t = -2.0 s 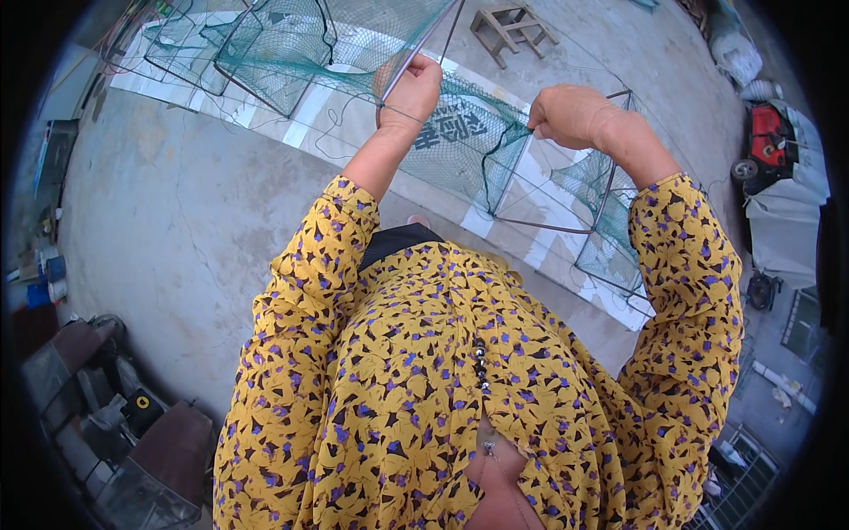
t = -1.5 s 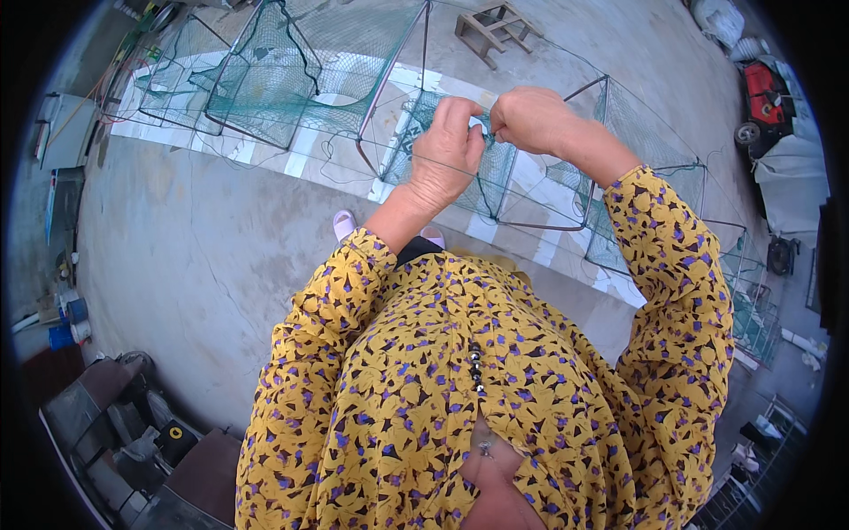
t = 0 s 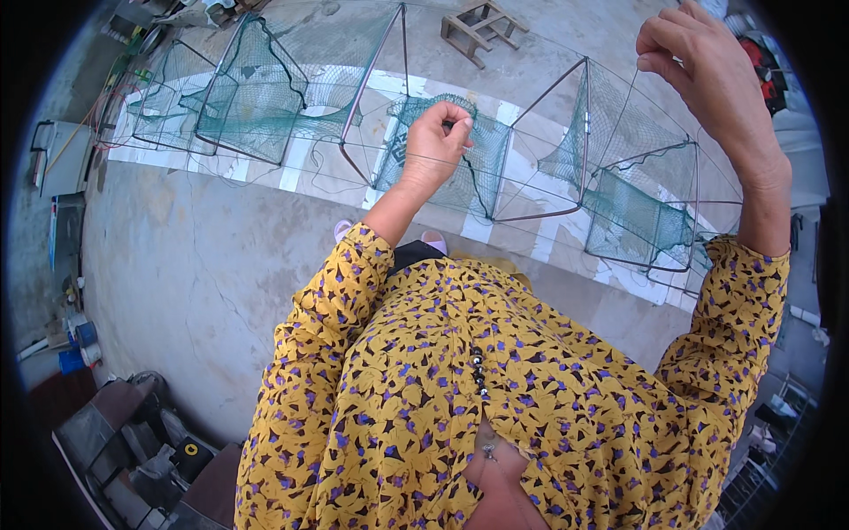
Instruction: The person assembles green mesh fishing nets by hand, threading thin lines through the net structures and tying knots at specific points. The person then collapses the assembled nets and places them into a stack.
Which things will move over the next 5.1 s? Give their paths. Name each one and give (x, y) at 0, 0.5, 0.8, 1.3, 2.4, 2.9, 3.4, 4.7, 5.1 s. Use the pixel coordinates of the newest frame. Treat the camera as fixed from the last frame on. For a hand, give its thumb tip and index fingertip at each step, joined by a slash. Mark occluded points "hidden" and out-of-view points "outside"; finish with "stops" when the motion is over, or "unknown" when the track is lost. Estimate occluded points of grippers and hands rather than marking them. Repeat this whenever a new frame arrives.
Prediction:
thin dark green tying line: (629, 90) (567, 43) (479, 121) (484, 127) (512, 87) (511, 104) (517, 112) (517, 138) (515, 146)
left hand: (479, 123)/(476, 123) (468, 118)/(469, 120) (474, 118)/(476, 120) (473, 123)/(474, 125) (493, 96)/(506, 95) (480, 118)/(477, 111) (506, 140)/(507, 134) (497, 143)/(505, 141) (497, 145)/(504, 143)
right hand: (657, 68)/(669, 60) (616, 13)/(636, 24) (490, 109)/(504, 110) (496, 129)/(492, 122) (538, 89)/(526, 77) (519, 68)/(522, 78) (510, 67)/(515, 75) (522, 126)/(539, 140) (527, 157)/(540, 162)

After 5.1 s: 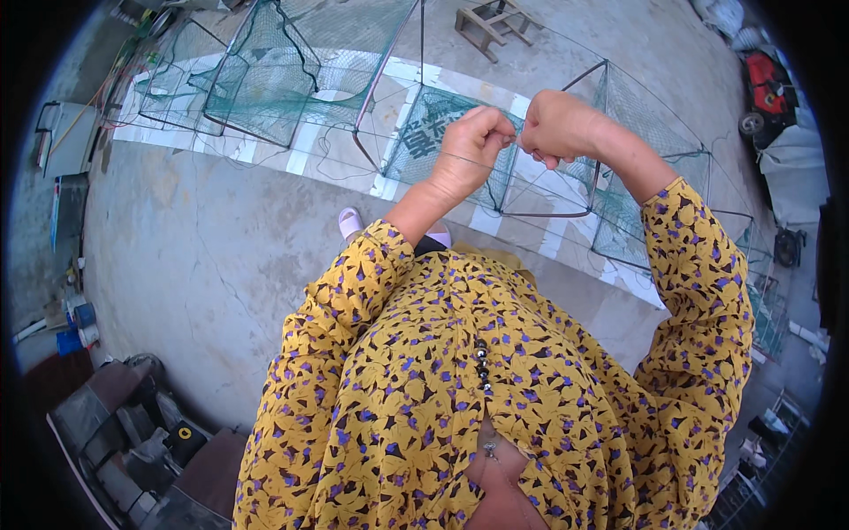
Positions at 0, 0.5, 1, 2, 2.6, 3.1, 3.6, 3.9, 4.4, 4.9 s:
long green mesh fishing net trap: (454, 146) (452, 146) (454, 144) (456, 141) (452, 142) (451, 143) (452, 145) (451, 144) (468, 142) (473, 141)
thin dark green tying line: (517, 136) (515, 139) (526, 99) (522, 76) (510, 119) (509, 118) (505, 122) (500, 128) (523, 129) (534, 109)
left hand: (499, 135)/(506, 133) (497, 133)/(507, 131) (510, 138)/(513, 135) (518, 132)/(509, 131) (503, 120)/(489, 123) (505, 118)/(489, 122) (503, 123)/(490, 122) (502, 134)/(490, 132) (520, 124)/(522, 130) (527, 127)/(531, 134)
right hand: (530, 147)/(543, 152) (542, 141)/(530, 143) (512, 28)/(511, 35) (551, 32)/(555, 39) (529, 114)/(522, 109) (529, 113)/(518, 102) (522, 115)/(512, 105) (519, 132)/(512, 121) (538, 135)/(539, 124) (528, 84)/(525, 87)

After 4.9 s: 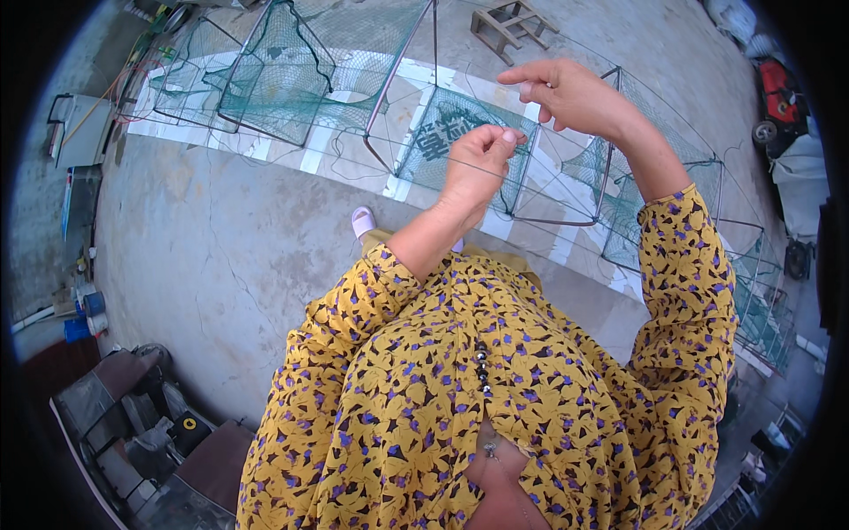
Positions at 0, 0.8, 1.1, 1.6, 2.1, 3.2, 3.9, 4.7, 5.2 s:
thin dark green tying line: (521, 117) (507, 114) (517, 115) (548, 122) (519, 178) (615, 33) (603, 36) (629, 28) (565, 1)
left hand: (517, 135)/(522, 142) (511, 126)/(515, 140) (520, 136)/(519, 130) (514, 129)/(516, 124) (524, 115)/(525, 114) (589, 75)/(591, 82) (588, 71)/(581, 60) (610, 61)/(601, 44) (547, 29)/(547, 23)
right hand: (512, 93)/(510, 95) (515, 113)/(521, 120) (530, 109)/(539, 112) (554, 127)/(564, 135) (540, 172)/(553, 168) (632, 29)/(629, 33) (615, 32)/(613, 34) (627, 23)/(627, 30) outside/(566, 0)

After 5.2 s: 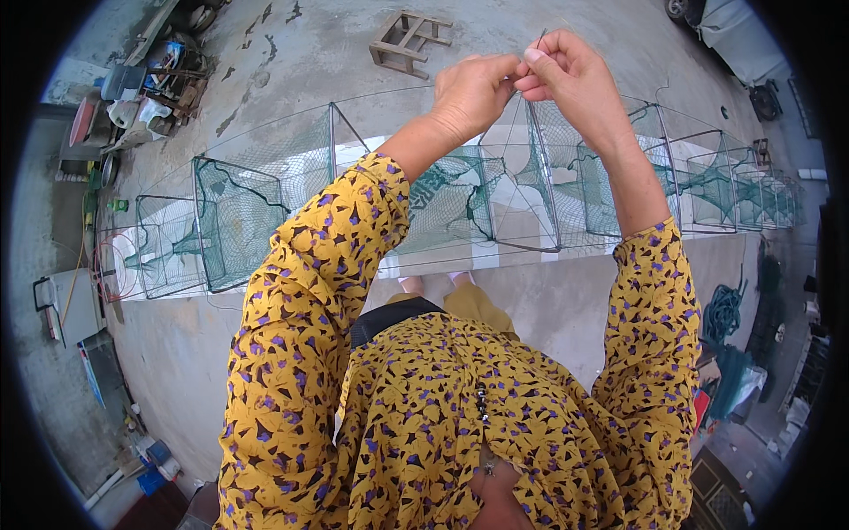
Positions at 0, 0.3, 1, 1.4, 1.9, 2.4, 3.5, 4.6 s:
long green mesh fishing net trap: (444, 192) (441, 177) (447, 170) (461, 166) (442, 175) (412, 191) (449, 195) (467, 164)
thin dark green tying line: (528, 56) (506, 72) (505, 72) (535, 74) (495, 83) (446, 111) (514, 66) (533, 69)
left hand: (515, 80)/(516, 75) (502, 70)/(505, 65) (504, 53)/(512, 53) (532, 56)/(542, 56) (487, 69)/(497, 69) (444, 92)/(452, 85) (506, 77)/(499, 62) (529, 51)/(534, 50)
right hand: (528, 50)/(527, 54) (516, 70)/(514, 75) (512, 74)/(503, 77) (532, 79)/(527, 79) (498, 84)/(489, 90) (436, 111)/(440, 116) (528, 9)/(516, 21) (541, 78)/(525, 71)

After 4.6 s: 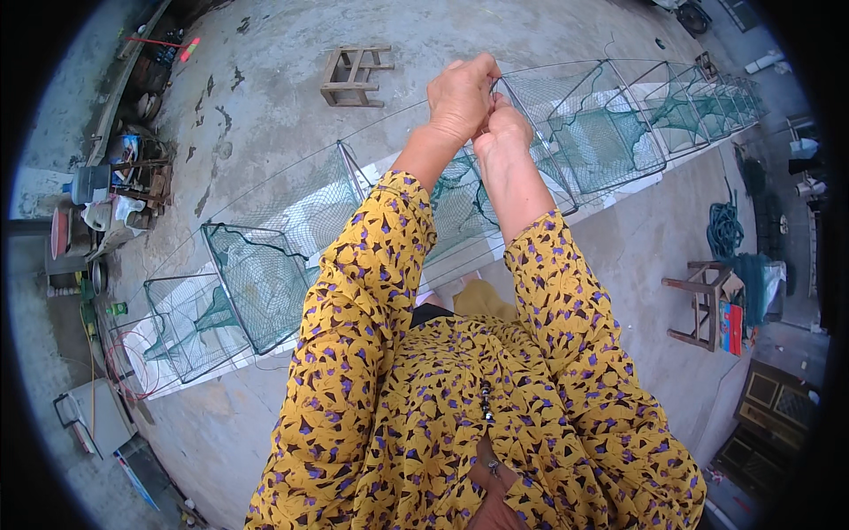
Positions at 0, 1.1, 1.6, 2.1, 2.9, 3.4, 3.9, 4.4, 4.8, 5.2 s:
long green mesh fishing net trap: (458, 179) (459, 180) (452, 184) (450, 177) (483, 192) (480, 201) (479, 207) (473, 209) (476, 204) (474, 211)
thin dark green tying line: (494, 90) (498, 88) (493, 88) (506, 59) (493, 227) (488, 242) (479, 196) (472, 183) (471, 173) (474, 176)
left hand: (487, 77)/(491, 75) (491, 79)/(495, 75) (481, 79)/(486, 77) (492, 77)/(494, 75) (506, 246)/(502, 237) (495, 238)/(494, 241) (481, 199)/(477, 195) (485, 195)/(471, 182) (479, 181)/(465, 169) (471, 179)/(465, 168)
right hand: (502, 95)/(489, 92) (505, 86)/(495, 91) (495, 94)/(499, 101) (510, 29)/(506, 45) (518, 176)/(503, 172) (511, 184)/(496, 180) (505, 179)/(493, 177) (490, 179)/(482, 178) (484, 176)/(480, 175) (478, 183)/(468, 173)

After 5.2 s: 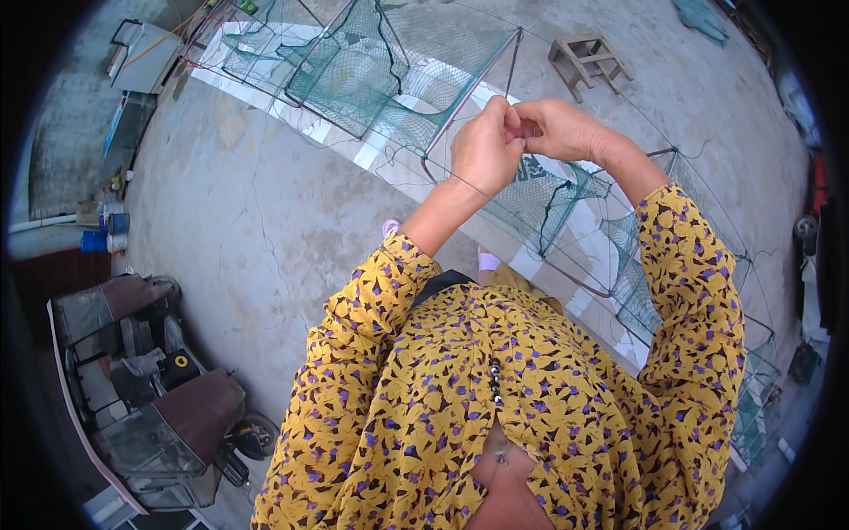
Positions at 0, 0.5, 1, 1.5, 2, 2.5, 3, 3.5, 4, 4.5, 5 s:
long green mesh fishing net trap: (517, 179) (502, 175) (513, 168) (505, 169) (492, 173) (514, 168) (519, 166) (505, 164) (507, 163) (508, 163) (498, 163)
thin dark green tying line: (520, 136) (495, 96) (378, 148) (601, 59) (510, 124) (505, 119) (512, 116) (492, 113) (501, 87) (493, 135) (470, 127)
left hand: (517, 140)/(511, 125) (498, 136)/(492, 127) (514, 130)/(506, 122) (492, 123)/(487, 121) (468, 121)/(464, 122) (497, 118)/(493, 119) (507, 115)/(505, 115) (485, 106)/(482, 100) (493, 101)/(495, 100) (480, 102)/(485, 102) (458, 96)/(467, 98)
right hand: (524, 146)/(513, 132) (510, 103)/(505, 94) (391, 135)/(404, 124) unknown

